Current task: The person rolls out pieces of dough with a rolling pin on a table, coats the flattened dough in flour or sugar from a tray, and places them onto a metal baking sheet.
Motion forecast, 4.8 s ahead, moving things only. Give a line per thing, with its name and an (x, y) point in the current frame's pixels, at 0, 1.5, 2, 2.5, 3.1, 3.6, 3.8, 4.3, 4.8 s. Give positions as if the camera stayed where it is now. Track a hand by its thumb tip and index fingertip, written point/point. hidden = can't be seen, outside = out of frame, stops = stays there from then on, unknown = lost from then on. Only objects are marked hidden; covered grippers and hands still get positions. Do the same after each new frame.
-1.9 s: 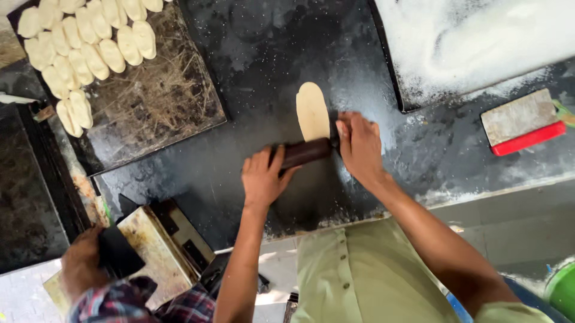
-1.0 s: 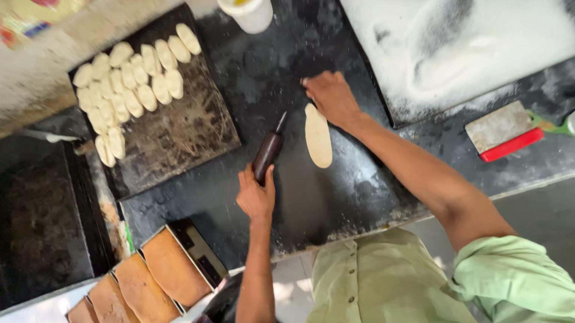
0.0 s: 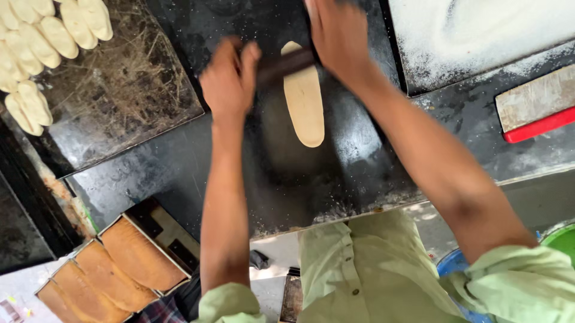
dark wooden rolling pin: (285, 65) (314, 157) (282, 75) (240, 106) (229, 96) (240, 112) stops
pale oval dough piece: (303, 95) (303, 95) (303, 95) (304, 99) outside outside outside outside outside
left hand: (253, 47)/(238, 45) (302, 168)/(288, 145) (252, 57)/(243, 59) (248, 123)/(226, 114) (245, 110)/(214, 94) (563, 29)/outside outside (545, 32)/outside outside
right hand: (313, 7)/(316, 11) (341, 139)/(347, 139) (304, 13)/(306, 15) (301, 47)/(307, 28) outside outside outside outside outside

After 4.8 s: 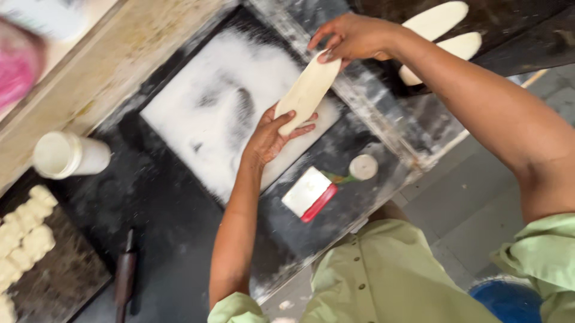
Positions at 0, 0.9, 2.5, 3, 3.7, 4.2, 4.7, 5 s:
dark wooden rolling pin: (125, 277) (125, 277) (125, 277) (125, 277) (144, 274) (142, 270) (172, 253) (174, 260)
pale oval dough piece: (307, 92) outside hidden hidden hidden hidden hidden hidden
pale oval dough piece: (42, 239) hidden (30, 257) (184, 262) (186, 235) (177, 240) (182, 247) (182, 247)
left hand: (293, 112)/(301, 99) outside/(357, 7) (29, 258)/(29, 261) (165, 294)/(138, 294) (154, 279)/(132, 282) (151, 277)/(130, 278) (173, 263)/(159, 256) (179, 269)/(160, 260)
right hand: (322, 63)/(313, 51) outside (216, 213)/(213, 204) (170, 268)/(164, 248) (175, 246)/(178, 227) (179, 283)/(168, 244) (161, 225)/(171, 219) (168, 233)/(174, 228)

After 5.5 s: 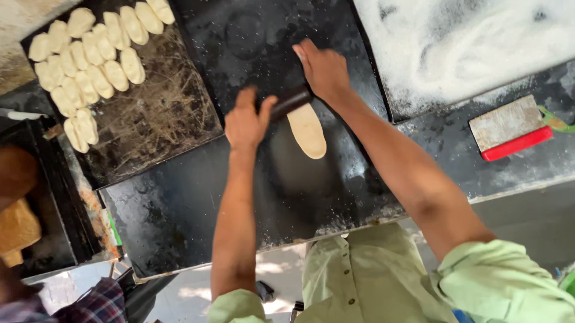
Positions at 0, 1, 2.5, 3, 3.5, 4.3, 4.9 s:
dark wooden rolling pin: (288, 102) (254, 147) (290, 168) (302, 177) (292, 131) (225, 141) (239, 132)
pale oval dough piece: (305, 127) (310, 120) (297, 135) (297, 135) (297, 135) (303, 137) outside
left hand: (280, 104)/(256, 92) (257, 161)/(235, 156) (286, 176)/(267, 151) (287, 187)/(278, 169) (269, 120)/(255, 113) (233, 162)/(210, 152) (388, 120)/(379, 101)
right hand: (302, 59)/(308, 61) (308, 98)/(302, 87) (319, 144)/(326, 152) (331, 163)/(337, 173) unknown

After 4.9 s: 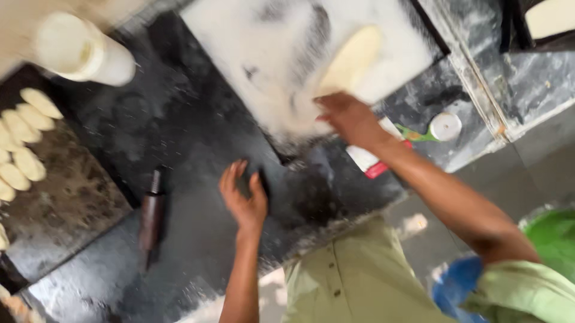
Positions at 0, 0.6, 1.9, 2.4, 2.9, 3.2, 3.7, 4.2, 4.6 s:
dark wooden rolling pin: (151, 221) (151, 221) (151, 221) (151, 221) (151, 221) (151, 221) (151, 221) (151, 221) (157, 204)
pale oval dough piece: (349, 63) (351, 67) outside outside hidden hidden hidden hidden hidden
pale oval dough piece: outside outside outside outside outside outside (14, 219) (179, 192) (190, 190)
left hand: (254, 176)/(237, 167) (356, 104)/(336, 73) outside outside (206, 43)/(194, 25) (9, 195)/(10, 202) (23, 213)/(39, 221) (197, 194)/(180, 189) (167, 211)/(140, 216)
right hand: (324, 118)/(320, 103) (385, 65)/(356, 55) unknown

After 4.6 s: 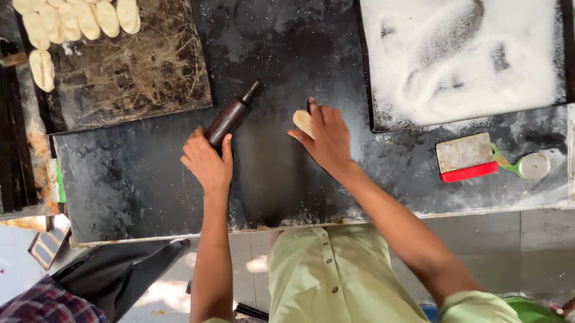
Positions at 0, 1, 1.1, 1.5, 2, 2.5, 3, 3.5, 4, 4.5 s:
dark wooden rolling pin: (226, 123) (300, 119) (309, 130) (296, 120) (287, 105) (305, 176) (271, 98) (233, 143) (206, 115) (240, 123)
pale oval dough piece: (305, 123) (306, 113) (306, 113) (306, 113) (306, 113) (306, 113) (306, 113) (308, 128) (451, 82) outside
left hand: (231, 135)/(201, 126) (291, 137)/(274, 121) (298, 141)/(281, 125) (287, 128)/(267, 114) (275, 105)/(257, 97) (296, 186)/(284, 166) (252, 83)/(240, 76) (241, 154)/(218, 149) (221, 122)/(197, 109) (431, 101)/(431, 81)
right hand: (296, 126)/(310, 102) (330, 109)/(333, 99) (331, 98)/(333, 98) (315, 86)/(320, 91) (308, 57)/(311, 57) (327, 147)/(332, 151) unknown

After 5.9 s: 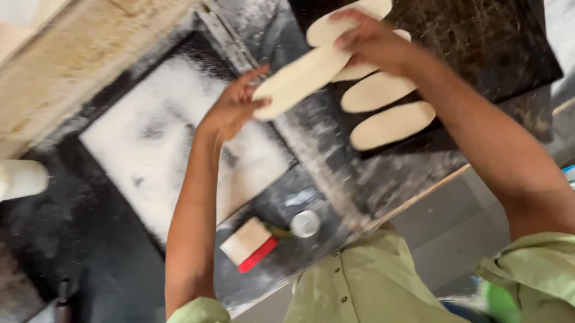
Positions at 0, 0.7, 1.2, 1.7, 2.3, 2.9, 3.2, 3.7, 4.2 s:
dark wooden rolling pin: (63, 312) (63, 312) (63, 312) (63, 312) (63, 312) (63, 312) (63, 312) (63, 312) (74, 309)
pale oval dough piece: (302, 79) (335, 29) outside hidden hidden hidden hidden hidden hidden
pale oval dough piece: outside outside outside outside outside outside outside outside (52, 321)

